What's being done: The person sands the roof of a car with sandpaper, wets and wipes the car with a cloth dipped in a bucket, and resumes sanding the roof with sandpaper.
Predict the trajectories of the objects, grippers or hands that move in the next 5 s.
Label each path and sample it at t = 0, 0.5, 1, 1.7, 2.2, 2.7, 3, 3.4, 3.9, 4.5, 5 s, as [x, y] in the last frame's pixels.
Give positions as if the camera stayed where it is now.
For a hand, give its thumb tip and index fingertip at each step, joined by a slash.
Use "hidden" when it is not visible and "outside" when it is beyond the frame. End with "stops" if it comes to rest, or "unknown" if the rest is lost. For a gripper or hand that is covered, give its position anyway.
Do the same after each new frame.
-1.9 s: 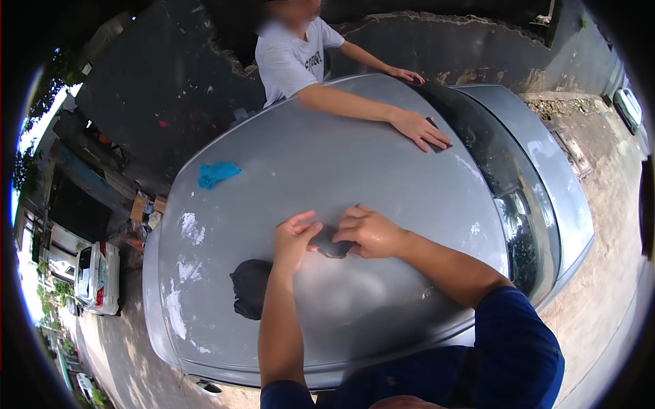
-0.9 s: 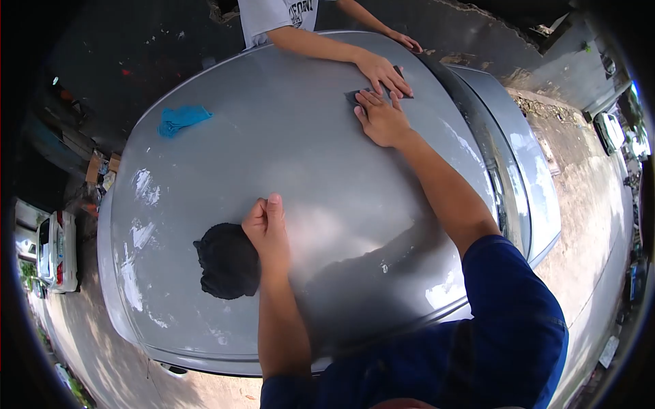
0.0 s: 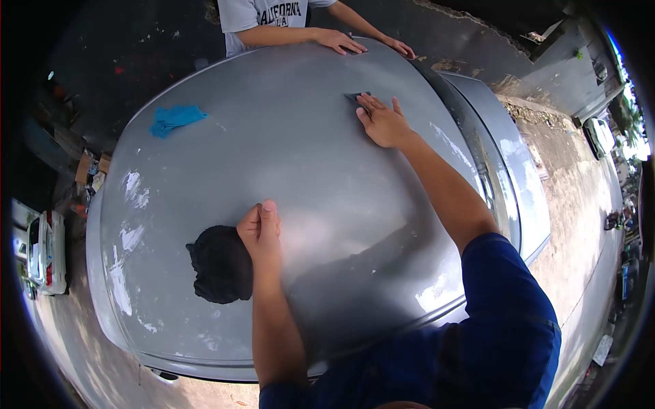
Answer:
dark gray sandpaper piece: [359, 100] [305, 118] [355, 95] [311, 142] [373, 116] [378, 107] [396, 110] [388, 105] [313, 117] [211, 160] [337, 97]
left hand: [269, 200]/[269, 231] [260, 199]/[263, 229] [259, 198]/[263, 230] [256, 200]/[260, 231] [257, 198]/[261, 228] [259, 198]/[265, 225] [260, 201]/[266, 226] [257, 201]/[263, 226] [254, 202]/[261, 225] [229, 226]/[247, 243] [224, 223]/[242, 241]
right hand: [356, 116]/[359, 103] [307, 135]/[310, 116] [344, 107]/[354, 94] [338, 149]/[341, 124] [376, 130]/[382, 110] [379, 122]/[385, 103] [388, 126]/[399, 109] [386, 117]/[397, 101] [314, 136]/[318, 113] [210, 178]/[215, 151] [337, 109]/[345, 91]

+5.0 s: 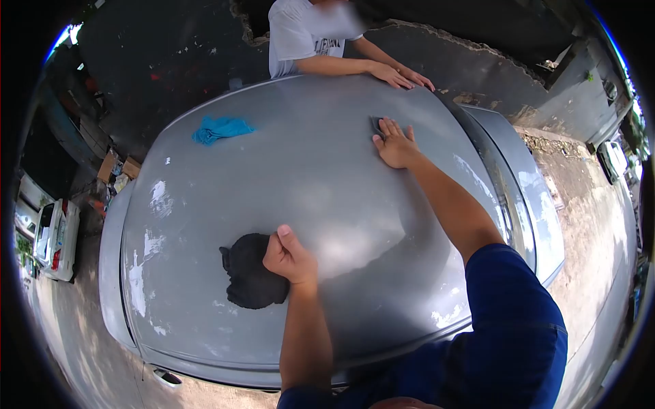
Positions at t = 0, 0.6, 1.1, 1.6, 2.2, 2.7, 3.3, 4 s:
dark gray sandpaper piece: [377, 126] [294, 148] [433, 129] [434, 139] [364, 139] [413, 193] [413, 142] [374, 161]
black cloth: [255, 271] [255, 271] [255, 271] [255, 271] [255, 271] [350, 209] [359, 154] [246, 216]
left hand: [280, 225]/[292, 245] [286, 214]/[296, 244] [282, 214]/[289, 245] [287, 210]/[291, 242] [293, 232]/[263, 222] [374, 224]/[351, 202] [391, 169]/[373, 145] [348, 200]/[321, 170]
right hand: [377, 136]/[383, 121] [291, 163]/[295, 142] [431, 140]/[439, 131] [428, 146]/[436, 132] [364, 150]/[365, 131] [414, 205]/[412, 180] [408, 146]/[414, 128] [378, 171]/[373, 149]

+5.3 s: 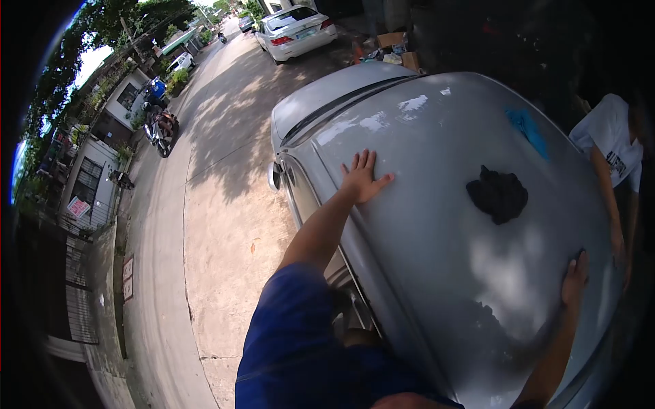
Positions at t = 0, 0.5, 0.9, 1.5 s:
dark gray sandpaper piece: [578, 258] [560, 214] [559, 217] [556, 223]
left hand: [392, 178]/[371, 151] [382, 163]/[355, 150] stops
right hand: [567, 262]/[577, 250] [550, 223]/[559, 212] [552, 225]/[562, 212] [548, 234]/[558, 221]

